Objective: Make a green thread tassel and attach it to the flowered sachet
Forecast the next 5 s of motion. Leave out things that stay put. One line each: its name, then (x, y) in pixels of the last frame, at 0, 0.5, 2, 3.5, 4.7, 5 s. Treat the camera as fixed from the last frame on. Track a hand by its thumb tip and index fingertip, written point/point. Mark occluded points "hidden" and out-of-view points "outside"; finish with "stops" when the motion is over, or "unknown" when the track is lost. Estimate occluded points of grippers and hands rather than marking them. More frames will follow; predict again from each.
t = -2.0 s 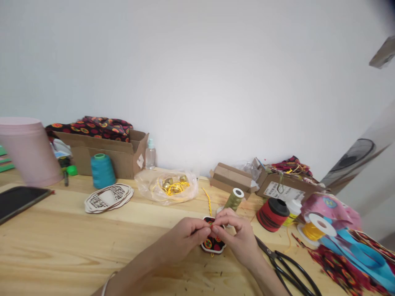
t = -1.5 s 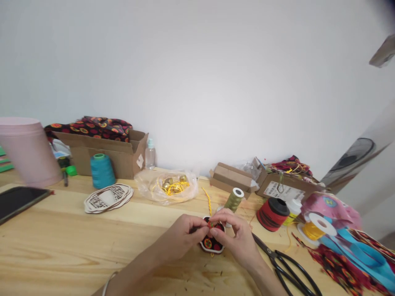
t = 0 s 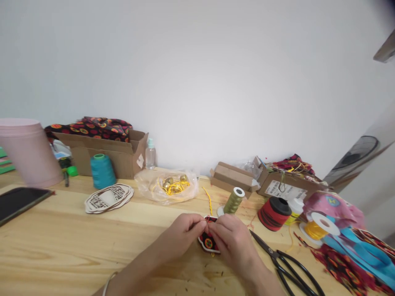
left hand: (208, 220)/(206, 237) (205, 238)/(202, 254) (208, 224)/(203, 238) (210, 228)/(207, 243) (208, 226)/(208, 234) (207, 225)/(208, 235)
right hand: (212, 228)/(208, 234) (206, 235)/(210, 243) (214, 230)/(210, 238) (218, 227)/(215, 228) (216, 223)/(212, 226) (216, 224)/(211, 226)

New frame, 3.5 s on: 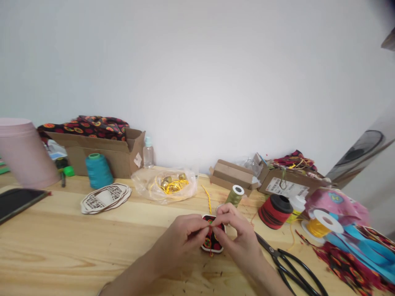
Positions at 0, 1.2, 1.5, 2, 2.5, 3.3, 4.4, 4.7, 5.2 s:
left hand: (207, 228)/(205, 243) (206, 226)/(206, 234) (205, 225)/(206, 235) (208, 221)/(206, 237) (208, 220)/(207, 236) (208, 226)/(203, 242) (210, 223)/(209, 239) stops
right hand: (216, 227)/(212, 228) (214, 223)/(209, 226) (214, 224)/(209, 226) (213, 224)/(210, 232) (212, 225)/(209, 233) (212, 220)/(212, 224) stops

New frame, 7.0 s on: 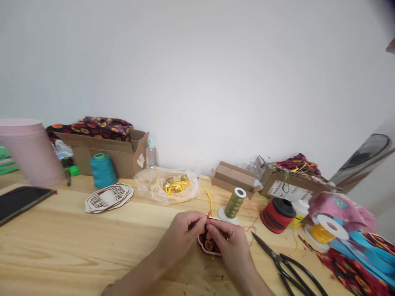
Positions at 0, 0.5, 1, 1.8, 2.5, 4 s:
small red cord piece: (208, 219) (210, 228) (217, 234) (210, 225) (210, 223) (208, 219)
left hand: (206, 216)/(205, 235) (211, 229)/(205, 246) (214, 240)/(215, 256) (210, 225)/(205, 243) (210, 226)/(207, 241) (206, 217)/(204, 235)
right hand: (207, 226)/(200, 226) (212, 234)/(213, 245) (219, 228)/(217, 233) (213, 232)/(213, 240) (217, 227)/(209, 224) (214, 226)/(208, 228)

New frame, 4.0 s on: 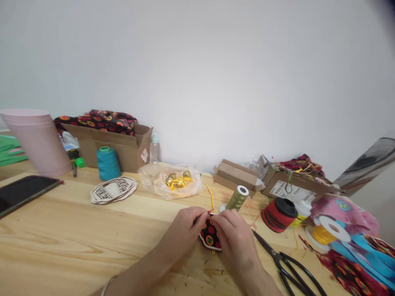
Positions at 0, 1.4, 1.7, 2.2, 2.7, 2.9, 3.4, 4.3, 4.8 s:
small red cord piece: (210, 215) (210, 214) (211, 220) (217, 227) (212, 220) (213, 222) (212, 222) (214, 233) (217, 233)
left hand: (208, 212)/(206, 229) (208, 213)/(203, 231) (211, 217)/(207, 235) (215, 231)/(212, 247) (211, 218)/(207, 235) (212, 220)/(207, 237) (212, 220)/(208, 238) (214, 237)/(208, 252) (215, 236)/(207, 255)
right hand: (217, 221)/(210, 223) (216, 222)/(210, 223) (214, 224)/(213, 233) (218, 221)/(217, 227) (216, 220)/(214, 228) (218, 221)/(215, 227) (216, 223)/(215, 227) (214, 230)/(216, 237) (218, 224)/(217, 236)

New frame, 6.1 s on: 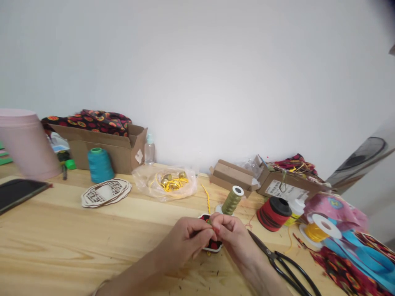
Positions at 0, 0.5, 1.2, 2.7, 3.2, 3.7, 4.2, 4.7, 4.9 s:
small red cord piece: (215, 230) (209, 217) (209, 216) (213, 225) (212, 227) (215, 229) (212, 218) stops
left hand: (213, 230)/(213, 247) (209, 216)/(205, 235) (208, 215)/(203, 234) (214, 224)/(211, 239) (213, 226)/(206, 238) (217, 229)/(210, 245) (210, 216)/(201, 235) (214, 218)/(212, 232) (213, 221)/(215, 232)
right hand: (215, 224)/(215, 234) (210, 217)/(211, 225) (213, 221)/(208, 223) (218, 222)/(215, 226) (219, 226)/(216, 230) (219, 227)/(217, 231) (214, 226)/(213, 218) (216, 222)/(213, 225) (216, 222)/(212, 228)

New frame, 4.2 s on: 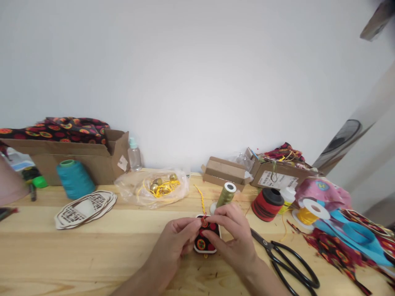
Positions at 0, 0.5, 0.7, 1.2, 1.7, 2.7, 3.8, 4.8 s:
left hand: (202, 219)/(195, 241) (206, 221)/(206, 236) (205, 224)/(208, 235) (202, 225)/(206, 234) (201, 227)/(205, 236) (205, 225)/(212, 227) (204, 226)/(210, 225) (205, 226)/(206, 235)
right hand: (207, 229)/(206, 221) (209, 224)/(207, 228) (208, 225)/(206, 232) (208, 223)/(205, 233) (206, 224)/(202, 231) (212, 223)/(210, 233) (209, 222)/(208, 232) (210, 228)/(205, 221)

